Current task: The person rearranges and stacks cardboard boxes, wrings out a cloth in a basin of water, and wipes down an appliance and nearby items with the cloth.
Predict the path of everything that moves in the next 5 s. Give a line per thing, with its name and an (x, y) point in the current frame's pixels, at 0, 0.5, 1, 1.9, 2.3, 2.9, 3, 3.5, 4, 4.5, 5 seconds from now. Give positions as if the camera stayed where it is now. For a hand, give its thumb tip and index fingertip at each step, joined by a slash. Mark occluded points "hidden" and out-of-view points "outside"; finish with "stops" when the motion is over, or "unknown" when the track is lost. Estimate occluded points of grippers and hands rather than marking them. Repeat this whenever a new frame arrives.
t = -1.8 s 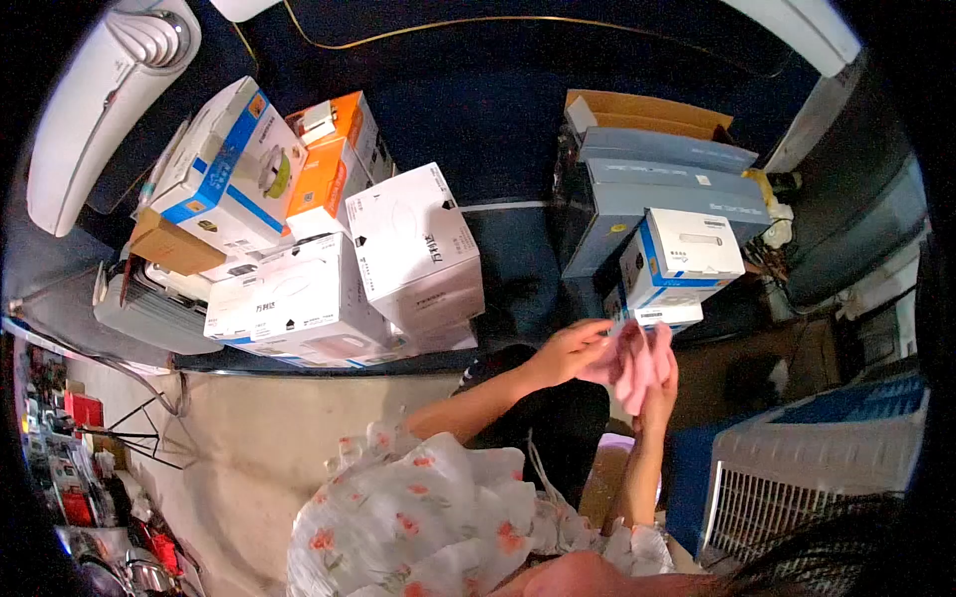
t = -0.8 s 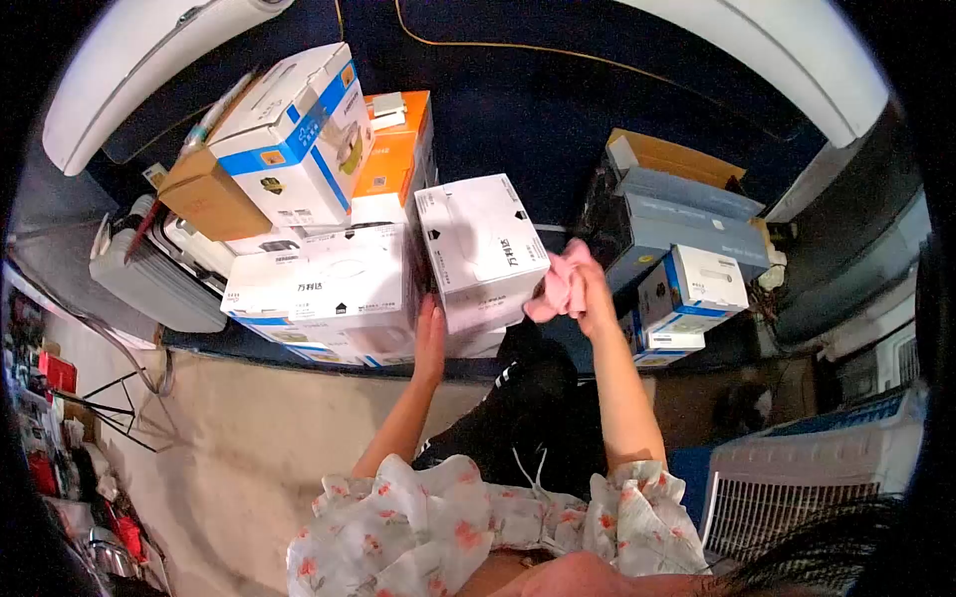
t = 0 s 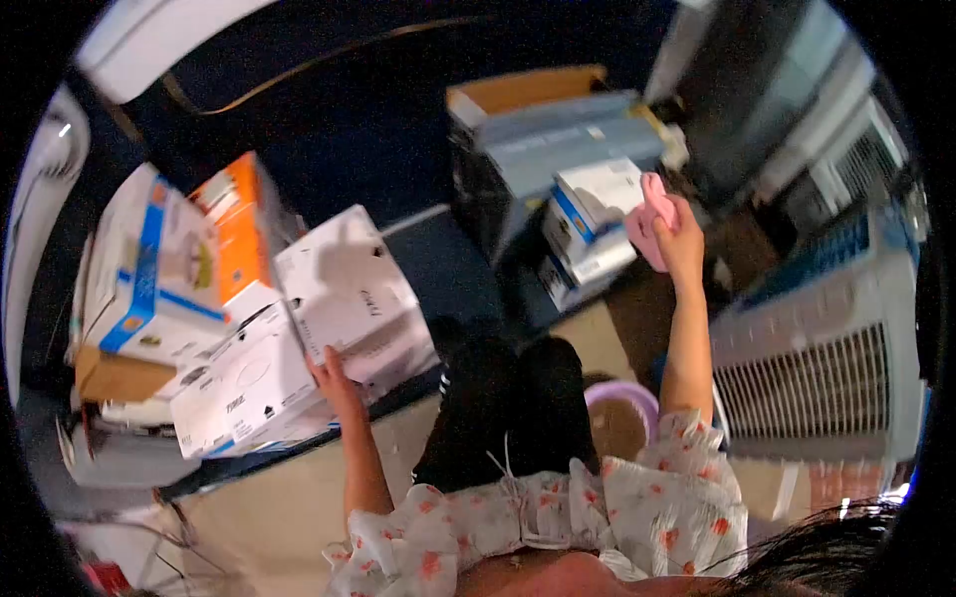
pink cloth: (651, 221) (597, 448) hidden hidden hidden hidden hidden hidden (605, 412) (605, 412) hidden
white box with pink kettle picture: (347, 291) (347, 291) (347, 291) (353, 286) (374, 280) (410, 245) (424, 234) (419, 222) (421, 218) (438, 210) (420, 170)
white box with pink kettle picture: (397, 369) (397, 369) (397, 369) (393, 364) (416, 355) (433, 329) (439, 319) (458, 294) (475, 273) (483, 255) (465, 225)
left hand: (323, 350)/(309, 347) (313, 346)/(309, 337) (314, 345)/(303, 341) (384, 371)/(354, 363) (414, 375)/(396, 366) (377, 290)/(393, 287) (382, 271)/(400, 269) (367, 257)/(382, 257) (372, 257)/(385, 261) (393, 270)/(412, 271) (372, 208)/(387, 207)
right hand: (656, 219)/(668, 196) (600, 436)/(602, 445) (595, 445)/(598, 439) (419, 306)/(422, 314) (437, 278)/(428, 284) (464, 278)/(455, 283) (471, 276)/(462, 280) (466, 284)/(461, 291) (463, 282)/(456, 284) (479, 264)/(463, 279) (446, 229)/(427, 238)

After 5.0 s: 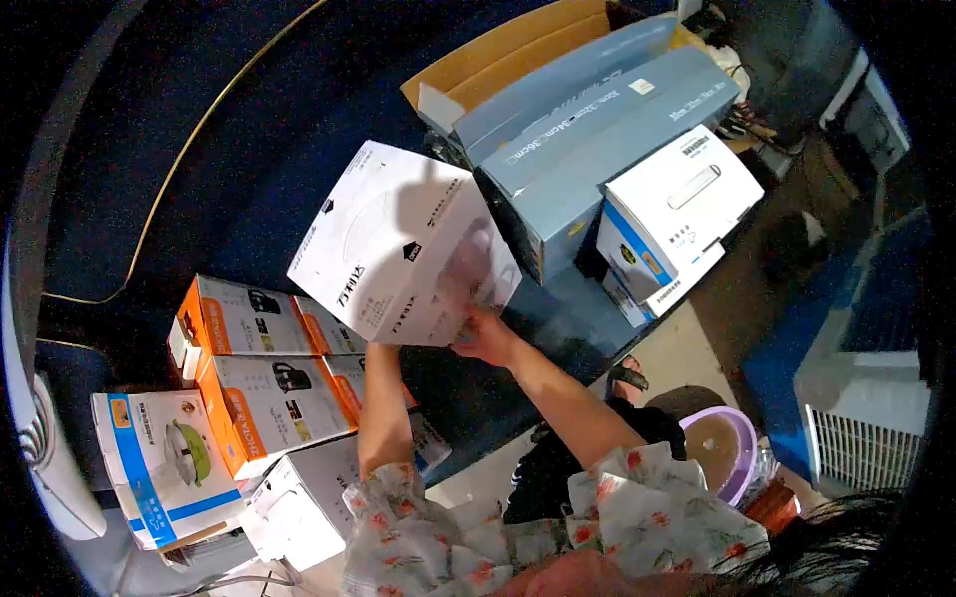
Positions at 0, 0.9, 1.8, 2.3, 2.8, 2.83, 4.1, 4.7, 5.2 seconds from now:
white box with pink kettle picture: (396, 243) (381, 180) (400, 171) stops
white box with pink kettle picture: (493, 281) (471, 246) (458, 275) stops
white box with pink kettle picture: (306, 504) (306, 504) (306, 504) (330, 514) (361, 537) (368, 536) (326, 119) (423, 323) (499, 288)
left hand: (368, 287)/(390, 274) (367, 239)/(382, 233) (349, 561)/(356, 552) (323, 569)/(329, 552) (356, 595)/(355, 576) (362, 596)/(361, 578) (161, 200)/(197, 189) (344, 501)/(328, 446) (475, 354)/(459, 336)
right hand: (468, 297)/(450, 304) (472, 221)/(454, 225) (426, 447)/(424, 433) (330, 539)/(332, 498) (404, 567)/(388, 533) (415, 568)/(400, 534) (329, 9)/outside (514, 414)/(538, 350) (541, 292)/(543, 274)

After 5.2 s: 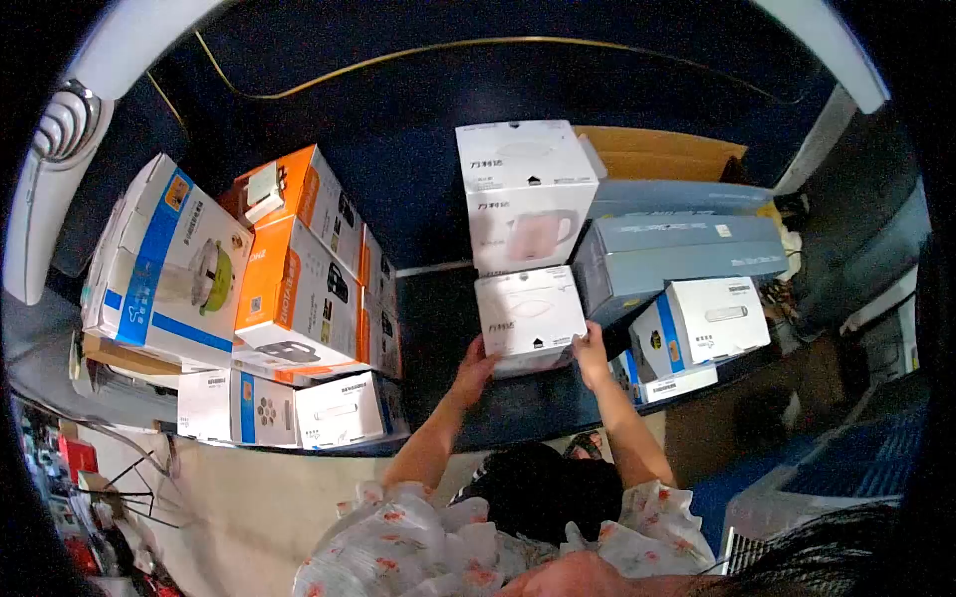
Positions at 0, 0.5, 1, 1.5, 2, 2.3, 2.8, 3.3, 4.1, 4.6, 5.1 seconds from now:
small white and blue cooker box: (347, 412) (347, 412) (345, 415) (363, 424) (358, 423) (367, 423) (434, 382) (437, 351) (424, 261) stops
left hand: (495, 355)/(488, 335) (495, 351)/(476, 331) (321, 454)/(307, 456) (346, 460)/(339, 465) (349, 452)/(334, 440) (359, 454)/(343, 444) (404, 403)/(394, 394) (458, 378)/(442, 358) (430, 262)/(434, 268) (386, 445)/(396, 447) (195, 445)/(213, 436)
right hand: (572, 336)/(579, 323) (574, 349)/(589, 345) (565, 388)/(562, 379) (455, 441)/(454, 430) (382, 437)/(397, 401) (400, 432)/(410, 396) (451, 416)/(467, 387) (476, 421)/(479, 402) (546, 424)/(544, 404) (521, 417)/(518, 402) (375, 488)/(365, 472)

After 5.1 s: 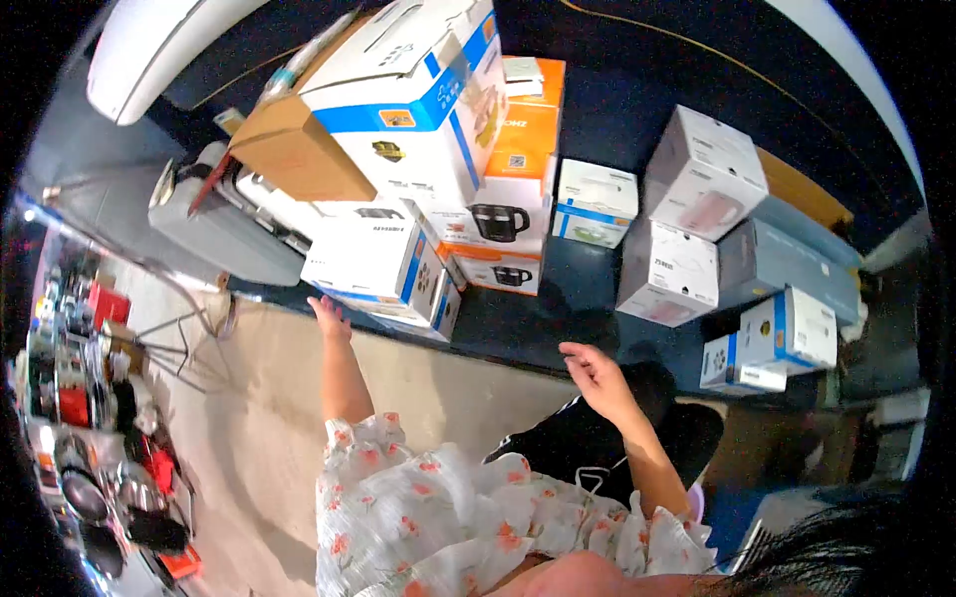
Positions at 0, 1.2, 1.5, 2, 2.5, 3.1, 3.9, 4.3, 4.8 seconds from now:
small white and blue cooker box: (373, 261) (438, 269) (493, 266) (609, 277) (618, 274) (640, 271) (652, 171) (640, 152) (652, 158)
small white and blue cooker box: (429, 313) (462, 331) (495, 330) (580, 338) (567, 334) (579, 332) (590, 305) stops
left hand: (308, 297)/(326, 294) (397, 312)/(411, 312) (446, 307)/(453, 311) (534, 306)/(543, 310) (536, 288)/(541, 292) (534, 283)/(546, 287) (557, 177)/(570, 182) (563, 163)/(574, 166) (620, 147)/(620, 152)
right hand: (573, 366)/(566, 349) (516, 302)/(522, 300) (555, 299)/(550, 305) (646, 326)/(635, 323) (660, 319)/(647, 314) (683, 307)/(662, 296) (685, 199)/(666, 202) (661, 195)/(664, 182) (681, 305)/(677, 297)

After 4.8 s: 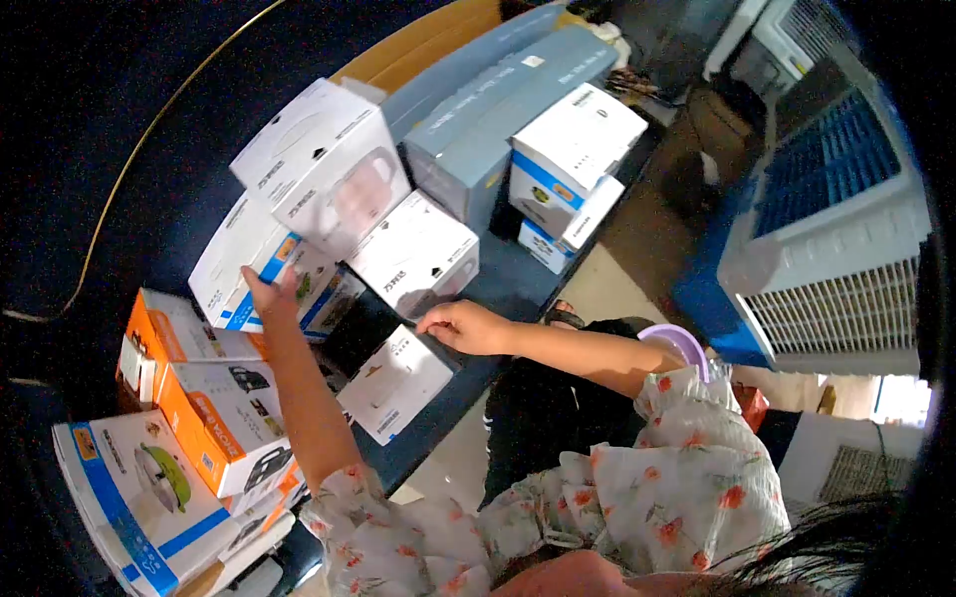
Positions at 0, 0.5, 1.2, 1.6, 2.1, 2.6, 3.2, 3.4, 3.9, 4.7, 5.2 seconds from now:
small white and blue cooker box: (254, 266) (286, 289) stops
small white and blue cooker box: (396, 384) (405, 381) (389, 378) (382, 387) (227, 367) (155, 284) (173, 242) (165, 261) (174, 249) (180, 243) (187, 248)
left hand: (244, 269)/(255, 259) (354, 383)/(320, 381) (393, 423)/(373, 409) (381, 425)/(376, 425) (235, 465)/(218, 453) (182, 313)/(116, 344) (225, 268)/(152, 268) (209, 247)/(144, 243) (182, 223)/(166, 224) (178, 224)/(156, 223) (256, 258)/(271, 245)
right hand: (430, 333)/(420, 329) (486, 330)/(479, 327) (428, 374)/(426, 352) (435, 373)/(422, 344) (358, 340)/(321, 269) (250, 284)/(233, 239) (434, 317)/(423, 303) (440, 315)/(427, 305) (450, 339)/(435, 326) (470, 340)/(453, 326) (515, 309)/(497, 290)

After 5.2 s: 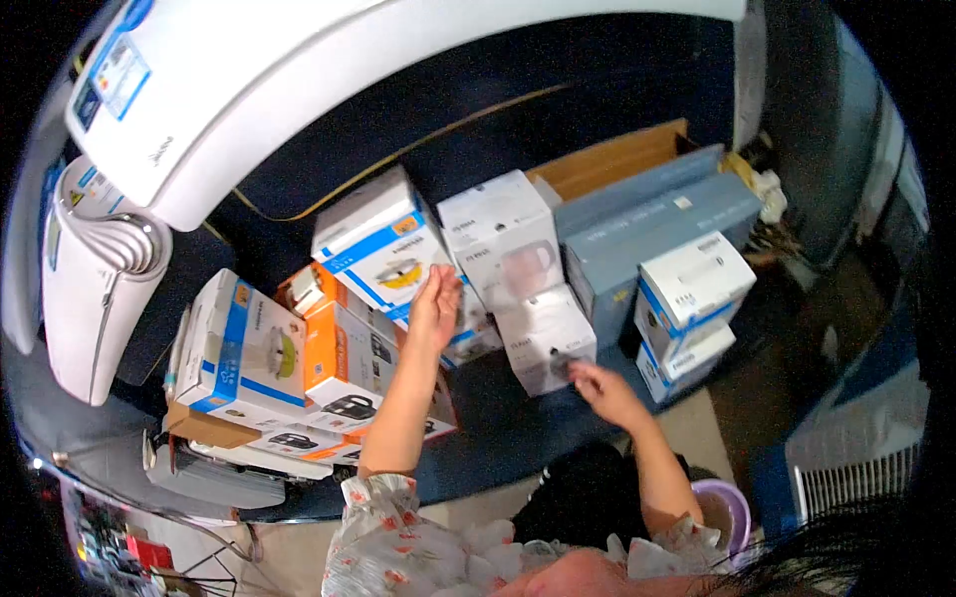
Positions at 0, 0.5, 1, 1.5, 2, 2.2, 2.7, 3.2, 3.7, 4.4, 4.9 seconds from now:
small white and blue cooker box: (693, 291) (693, 291) (694, 284) (701, 306) (612, 377) (550, 401) (459, 394) (450, 378) (445, 371) (429, 331) (420, 324)
small white and blue cooker box: (684, 363) (684, 363) (693, 361) (690, 376) (614, 446) (590, 443) (533, 435) (482, 425) (476, 424) (461, 389) (457, 382)
left hand: (432, 270)/(444, 268) (617, 380)/(612, 370) (645, 331)/(654, 331) (650, 337)/(669, 351) (560, 412)/(578, 408) (520, 451)/(526, 437) (422, 419)/(440, 416) (417, 411)/(431, 405) (414, 415)/(432, 403) (413, 378)/(428, 368) (417, 367)/(419, 358)
right hand: (579, 384)/(574, 366) (705, 454)/(701, 450) (744, 313)/(735, 310) (741, 323)/(730, 328) (668, 389)/(657, 400) (609, 416)/(606, 415) (517, 401)/(516, 393) (516, 401)/(516, 390) (511, 387)/(499, 393) (492, 344)/(474, 349) (468, 337)/(456, 344)

